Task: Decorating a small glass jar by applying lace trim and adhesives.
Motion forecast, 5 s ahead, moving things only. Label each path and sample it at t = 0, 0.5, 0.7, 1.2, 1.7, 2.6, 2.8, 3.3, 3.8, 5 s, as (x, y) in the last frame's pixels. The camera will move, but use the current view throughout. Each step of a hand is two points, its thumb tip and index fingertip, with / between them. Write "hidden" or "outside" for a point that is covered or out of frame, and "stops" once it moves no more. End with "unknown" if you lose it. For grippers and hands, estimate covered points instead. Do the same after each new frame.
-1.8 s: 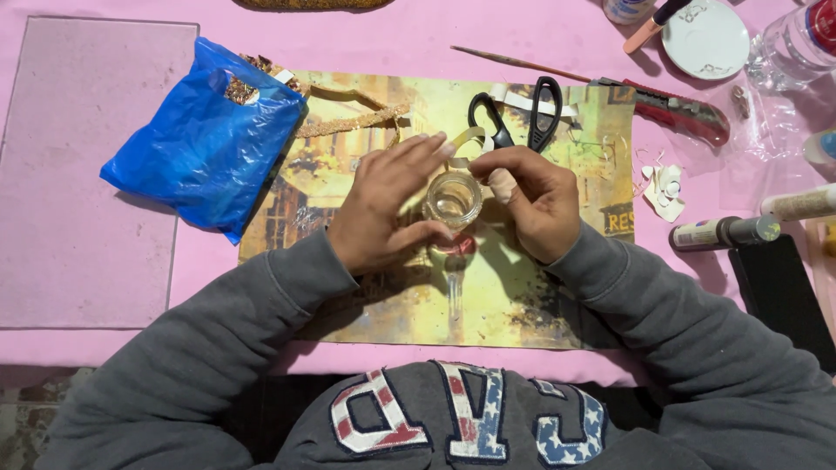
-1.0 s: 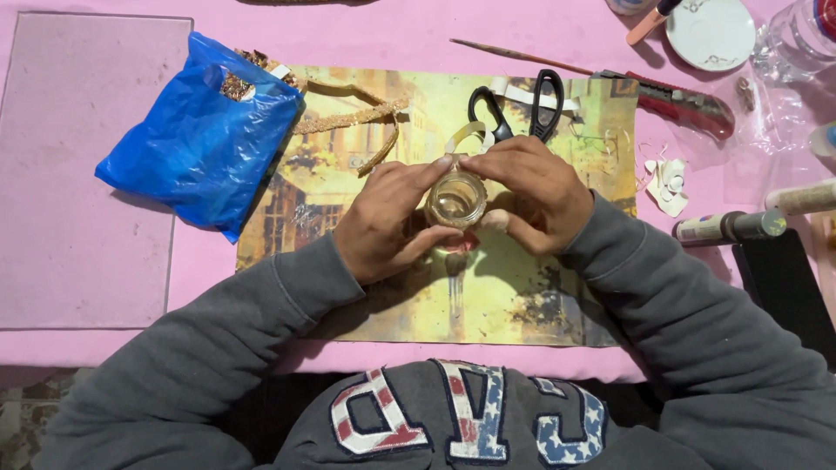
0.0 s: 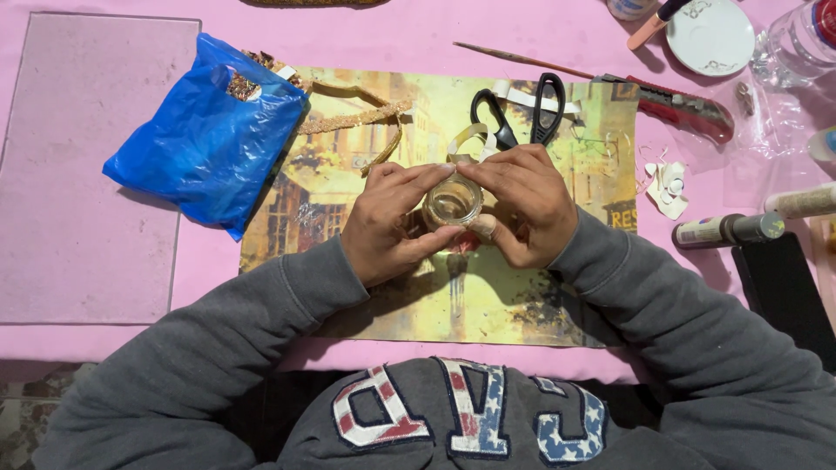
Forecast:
left hand: (460, 228)/(452, 168) (467, 238)/(453, 165) (467, 236)/(452, 166) (466, 234)/(453, 166) (464, 236)/(451, 167) (470, 250)/(450, 163) (471, 248)/(448, 154) (465, 236)/(453, 178) (466, 234)/(452, 177) (451, 249)/(448, 157)
right hand: (471, 227)/(462, 167) (474, 232)/(466, 168) (471, 229)/(466, 167) (469, 230)/(465, 168) (474, 226)/(468, 169) (478, 238)/(466, 167) (494, 224)/(472, 169) (486, 219)/(463, 181) (482, 215)/(463, 180) (482, 235)/(468, 161)

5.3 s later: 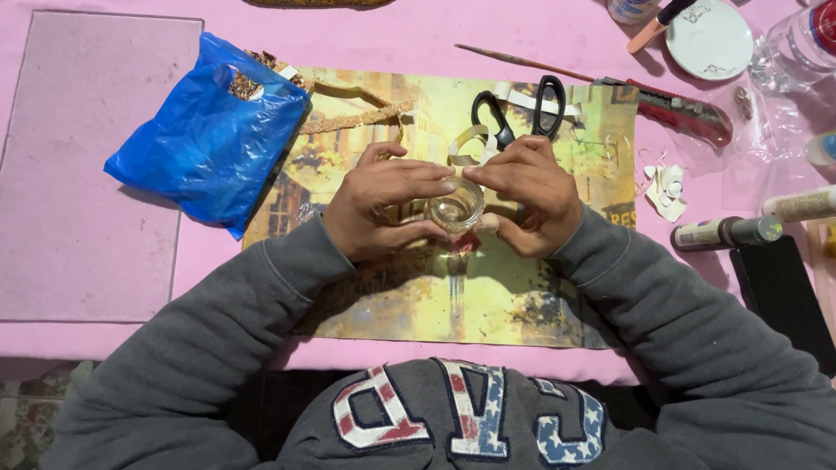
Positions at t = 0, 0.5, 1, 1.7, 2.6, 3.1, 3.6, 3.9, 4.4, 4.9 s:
small glass jar with lace trim: (456, 208) (455, 208) (454, 209) (454, 209) (449, 208) (449, 200) (438, 205) (464, 204) (465, 215) (475, 227)
left hand: (448, 235)/(451, 189) (447, 234)/(449, 162) (361, 116)/(385, 147) (402, 181)/(416, 92) (459, 225)/(456, 147) (468, 230)/(430, 143) (472, 238)/(422, 156) (431, 188)/(423, 154) (445, 212)/(457, 173) (464, 230)/(474, 205)
right hand: (476, 229)/(471, 173) (472, 231)/(468, 170) (502, 152)/(512, 135) (505, 149)/(507, 139) (519, 154)/(496, 143) (483, 207)/(464, 150) (435, 264)/(425, 182) (451, 248)/(444, 179) (461, 254)/(447, 206) (455, 276)/(437, 207)

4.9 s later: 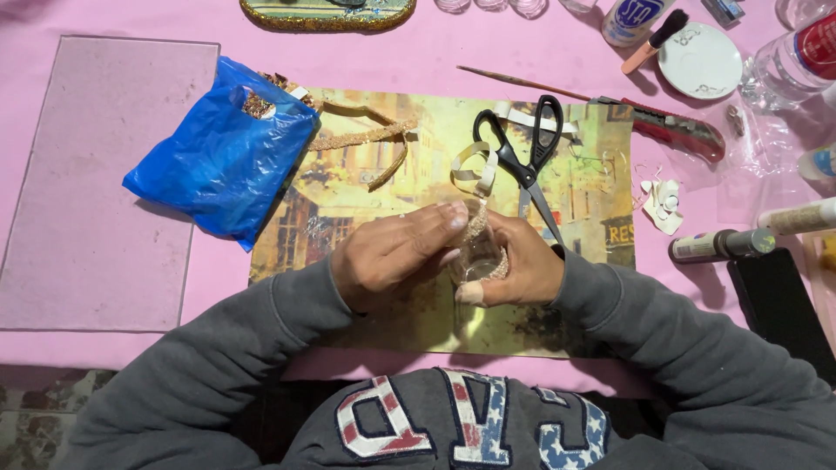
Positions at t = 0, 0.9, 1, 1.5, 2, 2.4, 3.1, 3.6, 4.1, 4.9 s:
small glass jar with lace trim: (475, 244) (471, 255) (470, 255) (464, 251) (470, 260) (473, 273) (473, 261) (469, 265) (455, 262) (454, 261)
left hand: (463, 248)/(473, 223) (457, 256)/(481, 205) (457, 253)/(482, 204) (440, 281)/(458, 174) (451, 284)/(474, 172) (439, 294)/(479, 194) (449, 344)/(462, 179) (478, 320)/(472, 204) (481, 297)/(477, 197) (474, 293)/(461, 200)
right hand: (457, 292)/(440, 226) (436, 300)/(436, 250) (441, 294)/(445, 253) (440, 292)/(440, 245) (452, 309)/(452, 258) (472, 329)/(461, 267) (455, 300)/(472, 231) (441, 286)/(464, 227) (442, 287)/(455, 238) (441, 285)/(457, 236)

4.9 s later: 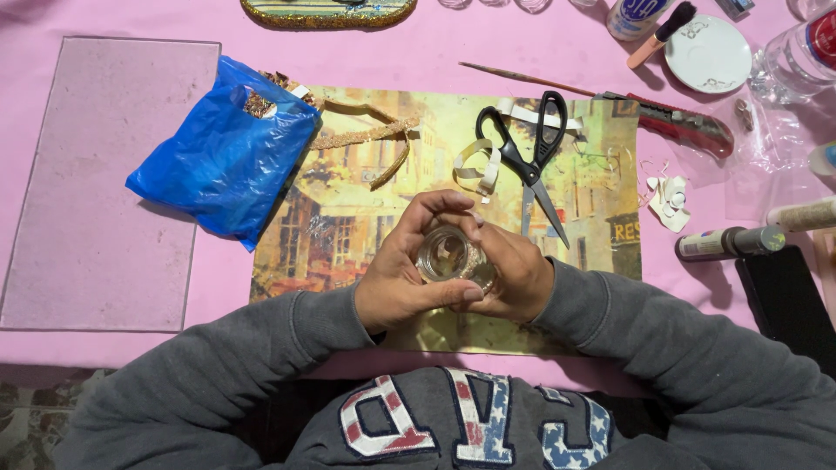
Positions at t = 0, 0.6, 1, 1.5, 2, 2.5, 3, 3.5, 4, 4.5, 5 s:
small glass jar with lace trim: (456, 260) (484, 236) (485, 239) (478, 238) (472, 262) (465, 259) (468, 270) (471, 281) (474, 288) (477, 282) (482, 288)
left hand: (476, 292)/(463, 198) (453, 246)/(457, 233) (455, 236)/(460, 233) (464, 268)/(455, 195) (440, 281)/(492, 216) (456, 312)/(475, 170) (428, 297)/(480, 180) (427, 305)/(482, 207) (431, 298)/(481, 210) (434, 292)/(488, 192) (451, 312)/(496, 227)
right hand: (443, 283)/(459, 234) (452, 274)/(459, 221) (454, 276)/(456, 225) (452, 277)/(457, 225) (442, 304)/(440, 256) (444, 300)/(442, 254) (457, 319)/(451, 269) (463, 334)/(457, 286) (467, 344)/(448, 295) (505, 323)/(431, 232) (503, 317)/(441, 288)

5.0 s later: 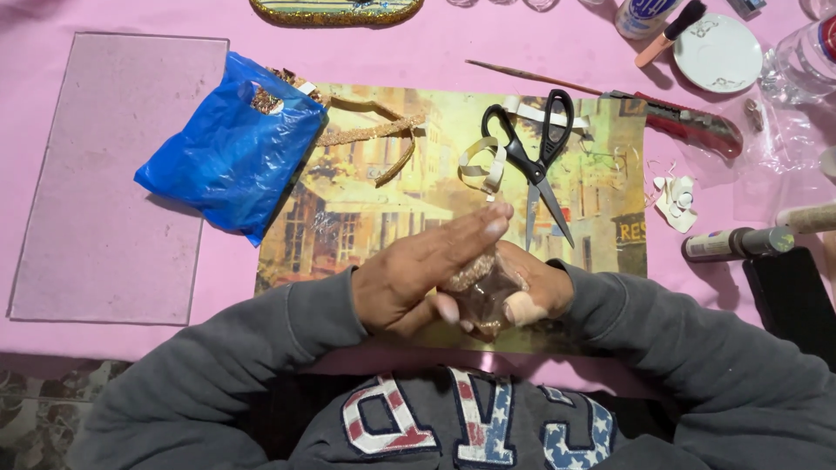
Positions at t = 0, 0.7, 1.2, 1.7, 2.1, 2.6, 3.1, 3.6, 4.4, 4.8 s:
small glass jar with lace trim: (482, 287) (492, 258) (473, 234) (476, 251) (489, 246) (475, 250) (472, 264) (472, 272) (468, 278) (469, 280)
left hand: (450, 311)/(495, 226) (454, 265)/(486, 188) (457, 252)/(461, 175) (455, 267)/(478, 191) (458, 268)/(478, 164) (443, 278)/(475, 165) (455, 251)/(478, 227) (462, 269)/(480, 247) (464, 269)/(477, 259) (440, 314)/(489, 190)
right hand: (503, 316)/(441, 287) (532, 268)/(451, 269) (488, 288)/(447, 242) (510, 298)/(450, 271) (535, 234)/(460, 286) (506, 267)/(449, 277) (495, 256)/(448, 279) (499, 263)/(454, 290) (495, 277)/(451, 290) (516, 298)/(443, 306)

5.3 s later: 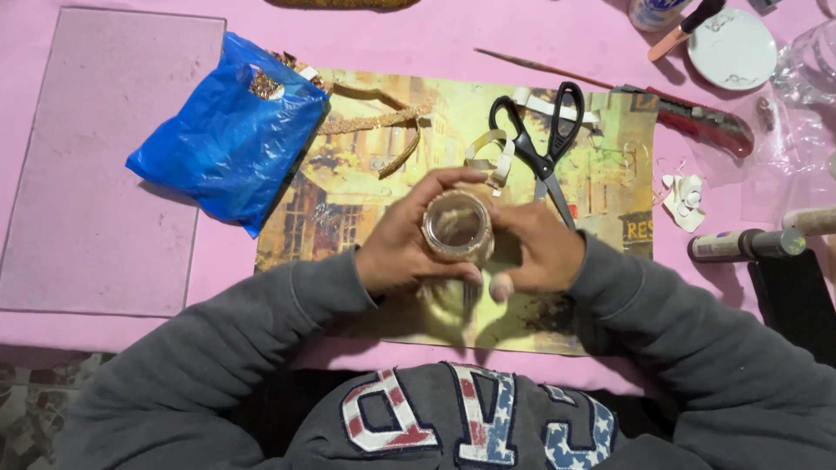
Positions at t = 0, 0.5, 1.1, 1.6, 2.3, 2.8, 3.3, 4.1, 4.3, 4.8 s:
left hand: (482, 277)/(485, 166) (476, 264)/(482, 185) (461, 254)/(472, 183) (466, 258)/(474, 173) (468, 258)/(474, 172) (469, 261)/(472, 167) (468, 258)/(470, 171) stops
right hand: (479, 309)/(442, 225) (479, 243)/(479, 184) (481, 245)/(482, 200) (483, 247)/(491, 209) (479, 246)/(487, 208) (477, 249)/(486, 210) (482, 246)/(487, 211) (531, 179)/(525, 153) (525, 170)/(522, 161) (532, 174)/(532, 158)

